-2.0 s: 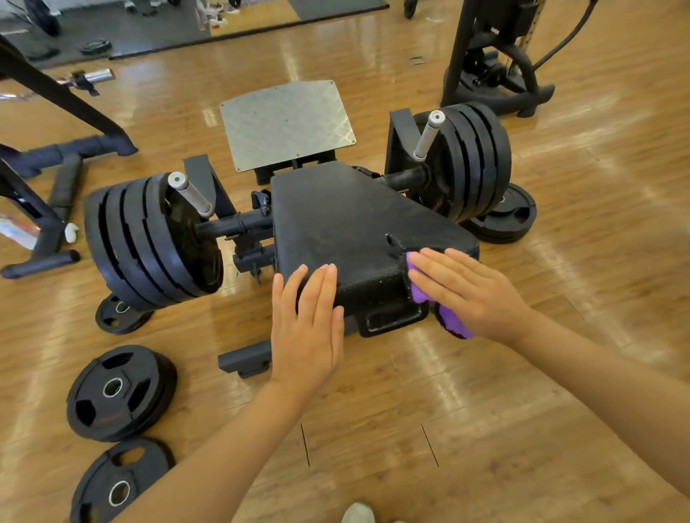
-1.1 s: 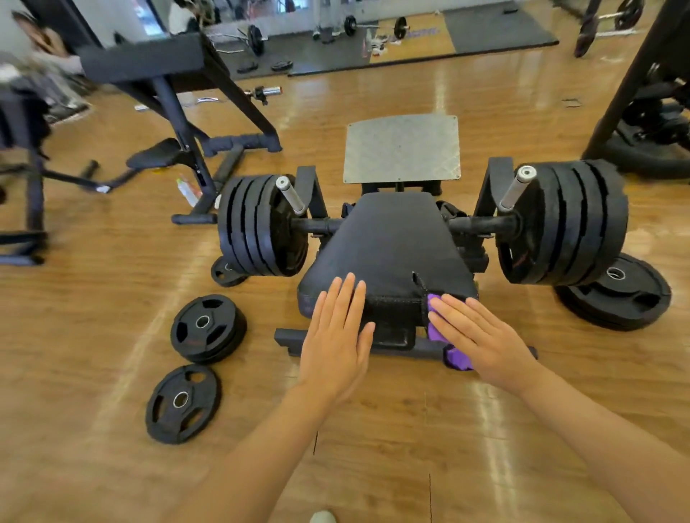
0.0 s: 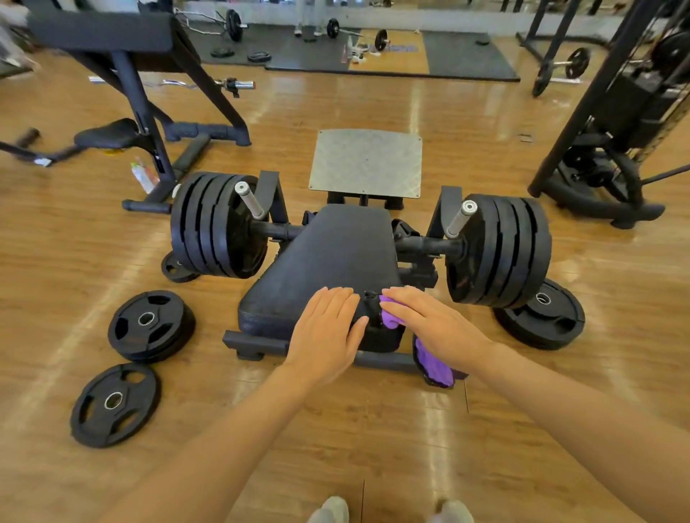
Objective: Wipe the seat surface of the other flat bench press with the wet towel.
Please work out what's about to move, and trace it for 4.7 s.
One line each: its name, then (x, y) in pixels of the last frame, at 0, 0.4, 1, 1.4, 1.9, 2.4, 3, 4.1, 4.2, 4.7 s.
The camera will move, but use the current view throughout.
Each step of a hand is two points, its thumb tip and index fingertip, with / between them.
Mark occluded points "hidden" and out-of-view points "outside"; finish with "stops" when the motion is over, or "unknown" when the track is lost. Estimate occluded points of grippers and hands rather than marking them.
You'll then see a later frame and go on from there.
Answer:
purple towel with black trim: (423, 347) (442, 332) (433, 307) (440, 295) (424, 312) (410, 332) (405, 347) (398, 303) (403, 311) (399, 285)
left hand: (362, 319)/(354, 300) (396, 335)/(372, 320) (401, 332)/(374, 320) (421, 323)/(385, 320) (421, 344)/(387, 318) (399, 337)/(386, 319) (400, 340)/(376, 326) (394, 334)/(386, 330) (395, 333)/(387, 327) (402, 321)/(393, 327)
right hand: (416, 328)/(383, 297) (421, 319)/(399, 306) (411, 303)/(395, 296) (421, 297)/(404, 298) (399, 321)/(395, 309) (392, 319)/(398, 304) (382, 324)/(400, 312) (380, 283)/(399, 278) (382, 289)/(398, 278) (384, 277)/(394, 266)

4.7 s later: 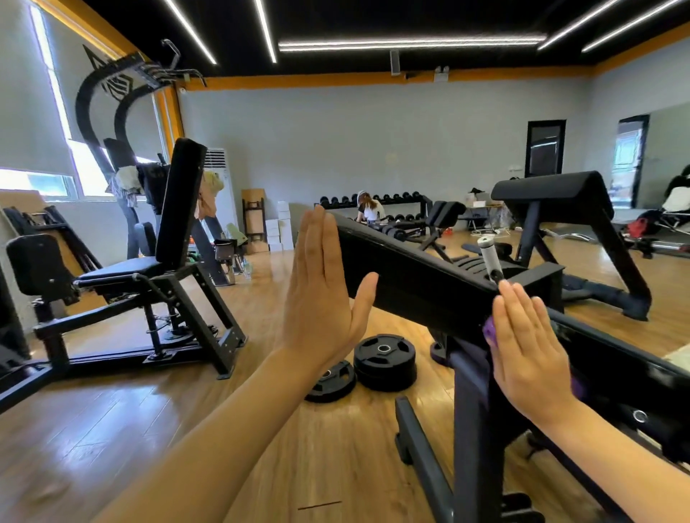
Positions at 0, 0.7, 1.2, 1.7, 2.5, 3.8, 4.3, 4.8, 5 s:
purple towel with black trim: (517, 356) (505, 371) (585, 381) (625, 397) (576, 416) (580, 426) (644, 436) outside outside
left hand: (373, 265)/(325, 210) (401, 275)/(386, 224) (456, 303)/(455, 255) (462, 295)/(452, 256) (504, 314)/(496, 278) (529, 331)/(523, 290) (555, 344)/(550, 301) (574, 343)/(571, 306) (574, 344)/(571, 307)
right hand: (497, 323)/(503, 286) (455, 310)/(474, 268) (524, 339)/(560, 303) (564, 360)/(588, 325) (546, 342)/(569, 305) (588, 366)/(627, 332) (626, 359)/(645, 335) (683, 394)/outside (639, 382)/(664, 352)

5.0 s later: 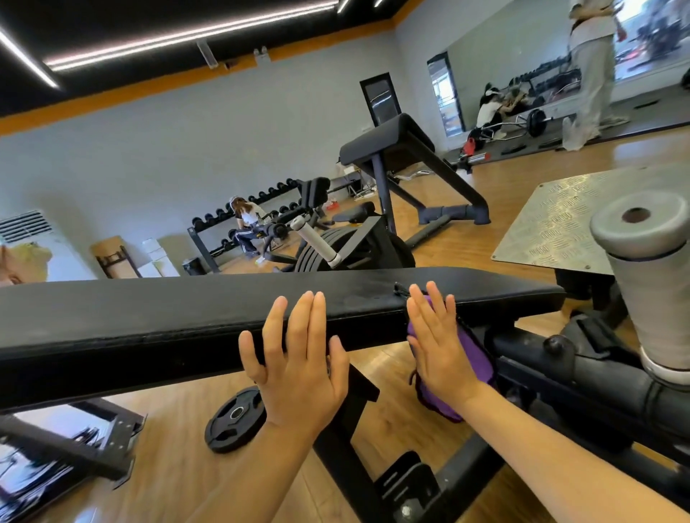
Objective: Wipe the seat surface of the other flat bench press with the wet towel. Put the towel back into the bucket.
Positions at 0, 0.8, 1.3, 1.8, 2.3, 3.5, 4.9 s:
purple towel with black trim: (455, 364) (454, 370) (474, 362) (453, 352) (435, 386) (416, 436) hidden
left hand: (323, 327)/(306, 290) (323, 325)/(305, 291) (325, 326)/(306, 292) (325, 328)/(306, 292) (326, 334)/(307, 292) (190, 425)/(211, 387) unknown
right hand: (410, 326)/(410, 292) (418, 330)/(409, 306) (427, 328)/(420, 298) (439, 328)/(424, 305) (380, 329)/(359, 302) (346, 378)/(300, 357) unknown

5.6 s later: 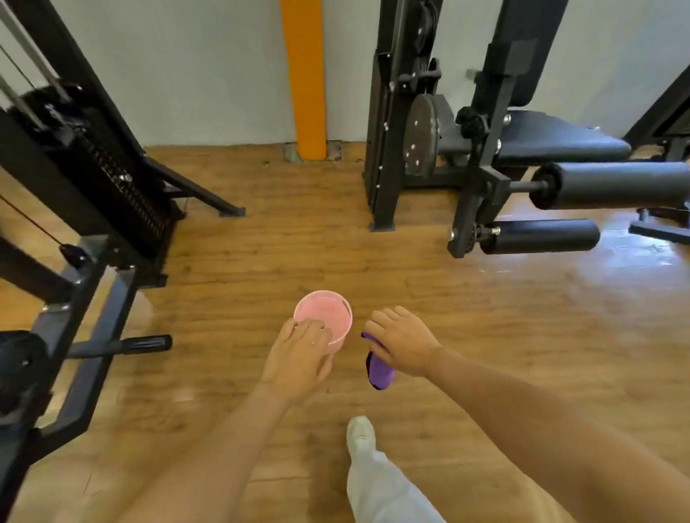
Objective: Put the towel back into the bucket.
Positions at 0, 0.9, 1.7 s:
purple towel with black trim: (378, 366) (323, 337) (322, 336)
left hand: (327, 356)/(323, 344) (302, 339)/(296, 337) (297, 346)/(294, 341)
right hand: (368, 337)/(374, 336) (329, 347)/(329, 346) (326, 356)/(323, 348)

